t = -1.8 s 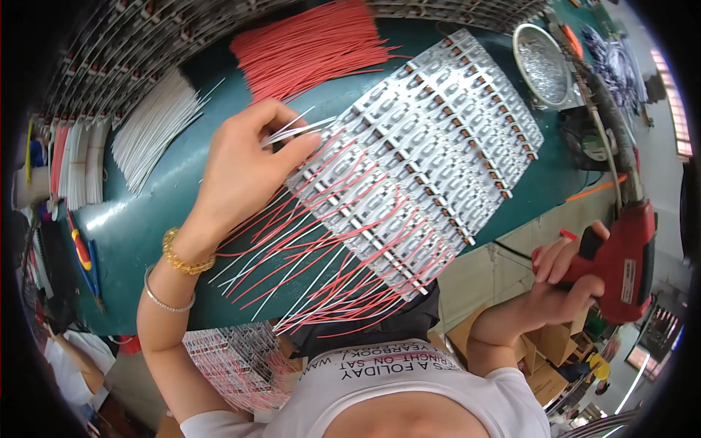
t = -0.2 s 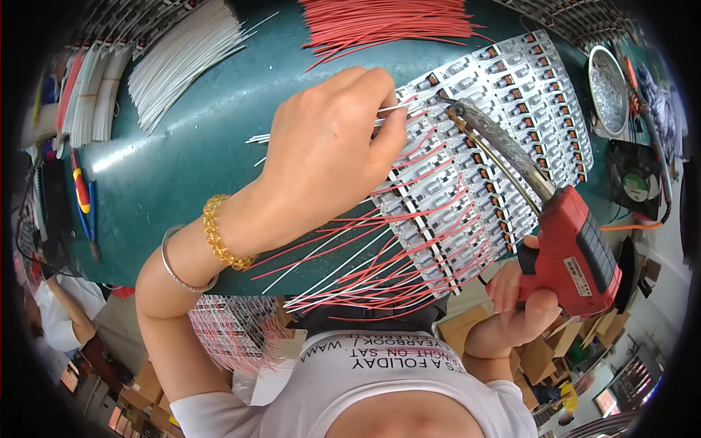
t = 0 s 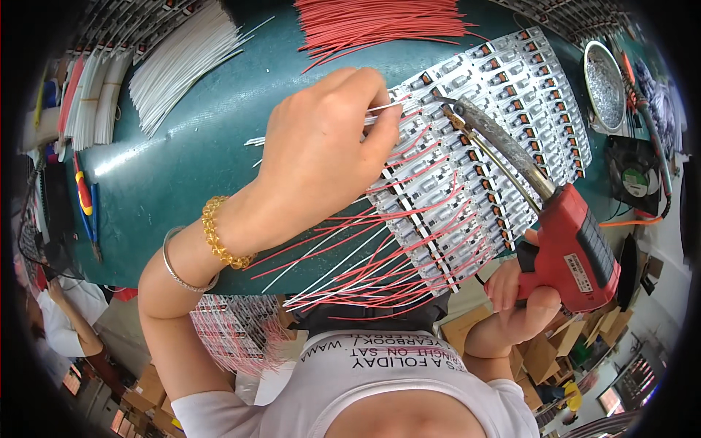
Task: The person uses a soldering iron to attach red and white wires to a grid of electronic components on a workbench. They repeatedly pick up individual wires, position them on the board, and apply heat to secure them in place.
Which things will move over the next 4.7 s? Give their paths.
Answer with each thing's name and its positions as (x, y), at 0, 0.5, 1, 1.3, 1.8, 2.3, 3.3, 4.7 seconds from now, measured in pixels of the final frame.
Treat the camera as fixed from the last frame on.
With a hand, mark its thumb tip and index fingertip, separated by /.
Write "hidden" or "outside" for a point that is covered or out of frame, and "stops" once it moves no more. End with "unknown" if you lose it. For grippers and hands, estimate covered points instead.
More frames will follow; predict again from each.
red soldering gun: (567, 226) (554, 229) (553, 234) (559, 250) (571, 260) (550, 257) (554, 271) (555, 278)
small bunch of white wires: (326, 123) (334, 135) (334, 135) (333, 136) (341, 135) (342, 145) (356, 157) (367, 164)
left hand: (388, 112)/(369, 112) (388, 128)/(384, 126) (387, 129)/(383, 127) (389, 130)/(382, 127) (403, 131)/(395, 127) (403, 139)/(401, 140) (413, 154)/(416, 156) (413, 151)/(410, 153)
right hand: (557, 296)/(533, 225) (545, 299)/(523, 246) (533, 306)/(521, 247) (528, 314)/(525, 249) (543, 318)/(529, 247) (529, 318)/(515, 258) (531, 330)/(519, 261) (530, 337)/(519, 266)

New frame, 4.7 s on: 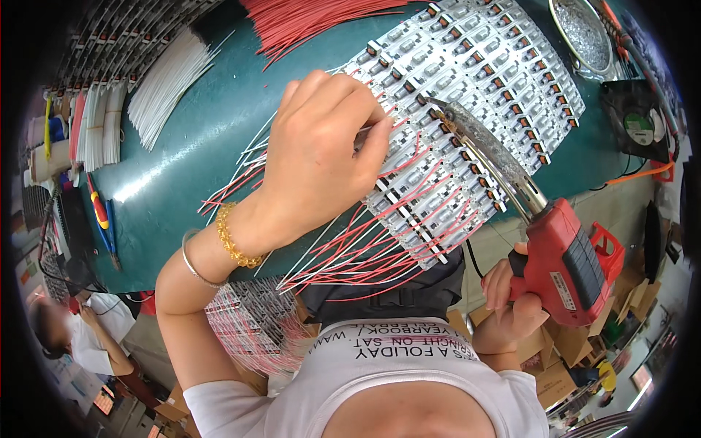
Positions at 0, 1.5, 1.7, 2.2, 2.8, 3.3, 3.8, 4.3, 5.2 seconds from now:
red soldering gun: (558, 240) (573, 237) (564, 230) (570, 237) (567, 234) (571, 237) (571, 259) (548, 251) (561, 258)
small bunch of white wires: hidden hidden hidden (179, 86) (174, 89) (163, 71) (333, 161) (340, 165) (343, 155)
left hand: (373, 123)/(368, 125) (225, 75)/(218, 65) (188, 79)/(183, 78) (193, 74)/(190, 77) (180, 76)/(173, 82) (167, 59)/(165, 57) (400, 144)/(385, 147) (407, 149)/(396, 158) (403, 141)/(397, 146)
right hand: (532, 310)/(518, 232) (551, 298)/(535, 234) (547, 293)/(529, 229) (550, 298)/(534, 234) (549, 293)/(530, 232) (553, 294)/(535, 232) (551, 325)/(531, 244) (530, 315)/(514, 255) (539, 319)/(525, 246)

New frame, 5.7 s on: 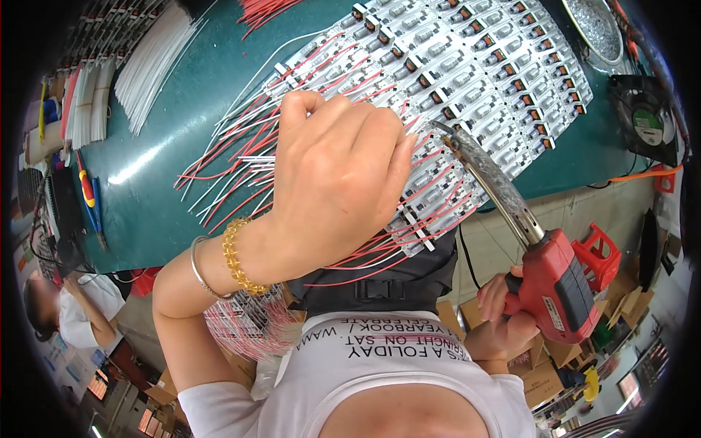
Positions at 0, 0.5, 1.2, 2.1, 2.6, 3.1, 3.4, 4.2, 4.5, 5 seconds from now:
red soldering gun: (551, 268) (556, 269) (551, 276) (564, 285) (543, 286) (563, 285) (562, 298) (554, 295) (561, 300) (543, 305)
small bunch of white wires: (329, 151) (328, 154) (342, 166) (348, 183) (354, 185) (356, 187) (369, 186) (367, 185) (376, 193) (378, 192)
left hand: (398, 140)/(392, 151) (401, 138)/(392, 149) (410, 151)/(400, 163) (414, 163)/(409, 178) (420, 168)/(414, 183) (416, 163)/(417, 173) (431, 179)/(428, 195) (434, 177)/(430, 188) (439, 193)/(435, 201) (439, 192)/(436, 202)
right hand: (537, 331)/(519, 255) (527, 333)/(521, 251) (528, 338)/(519, 264) (533, 344)/(527, 266) (514, 344)/(513, 274) (532, 343)/(528, 267) (531, 354)/(530, 277) (525, 349)/(522, 273) (531, 354)/(530, 278) (511, 355)/(517, 294)

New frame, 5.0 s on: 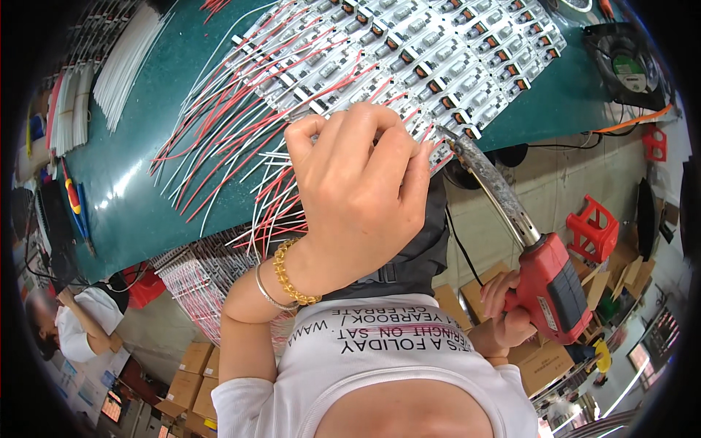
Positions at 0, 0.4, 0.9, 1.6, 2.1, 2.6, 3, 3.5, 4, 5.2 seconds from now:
red soldering gun: (545, 268) (553, 268) (549, 273) (559, 278) (556, 277) (553, 275) (598, 260) (655, 133) (567, 20) (541, 19)
small bunch of white wires: (345, 151) (347, 152) (350, 153) (374, 165) (381, 165) (380, 165) (373, 162) outside outside outside
right hand: (517, 326)/(515, 260) (529, 328)/(519, 248) (526, 330)/(521, 253) (535, 336)/(526, 256) (533, 332)/(523, 262) (531, 337)/(523, 270) (554, 321)/(568, 225) (634, 213)/(617, 116) (600, 75)/(543, 50) (561, 57)/(531, 62)

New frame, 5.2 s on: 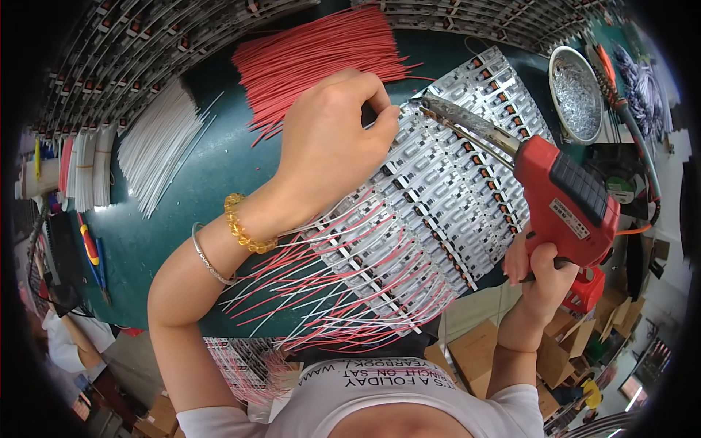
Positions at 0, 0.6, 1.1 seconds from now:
red soldering gun: (550, 182) (604, 195) (578, 224)
white circuit board panel: (433, 188) (439, 190) (424, 204)
left hand: (390, 111)/(376, 112) (390, 112)/(375, 110) (372, 161)/(359, 132)
right hand: (552, 239)/(530, 209) (598, 248)/(564, 201) (569, 273)/(538, 227)

